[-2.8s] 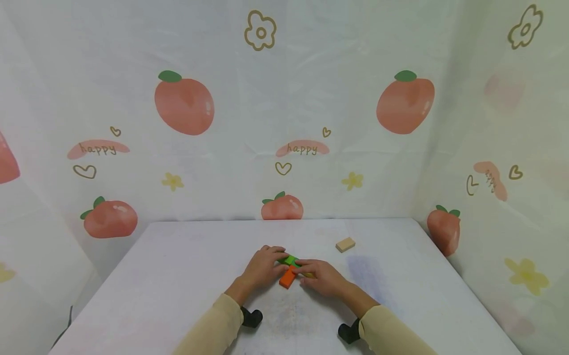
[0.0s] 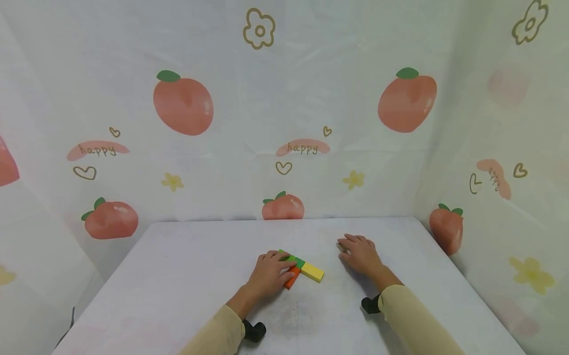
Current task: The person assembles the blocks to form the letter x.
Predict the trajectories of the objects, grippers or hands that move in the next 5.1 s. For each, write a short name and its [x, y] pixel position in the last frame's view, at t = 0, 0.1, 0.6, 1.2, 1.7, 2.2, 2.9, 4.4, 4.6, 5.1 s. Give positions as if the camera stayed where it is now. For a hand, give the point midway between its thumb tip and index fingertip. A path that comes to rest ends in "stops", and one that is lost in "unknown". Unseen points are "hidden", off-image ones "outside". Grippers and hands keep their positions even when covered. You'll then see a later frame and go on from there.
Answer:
plain wooden block: [342, 246] [342, 245] [342, 247] [342, 247] [342, 250] [338, 253] [329, 249] [313, 253] stops
right hand: [338, 250] [338, 251] [340, 251] [340, 251] [340, 253] [335, 258] [326, 253] [311, 258] [310, 259] [307, 261]

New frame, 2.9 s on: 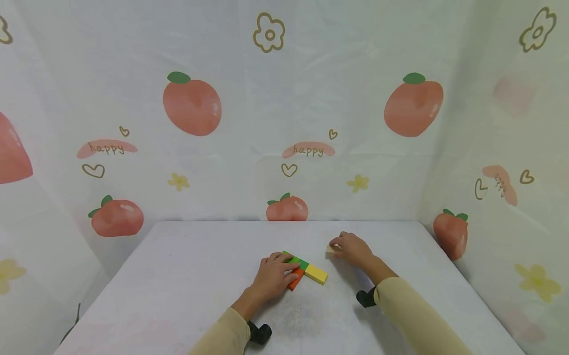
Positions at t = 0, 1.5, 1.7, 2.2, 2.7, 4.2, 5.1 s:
plain wooden block: [333, 251] [318, 255] [317, 256] [314, 257] [313, 258] [309, 256] [308, 255]
right hand: [330, 255] [315, 260] [314, 261] [311, 263] [310, 263] [308, 260] [307, 259]

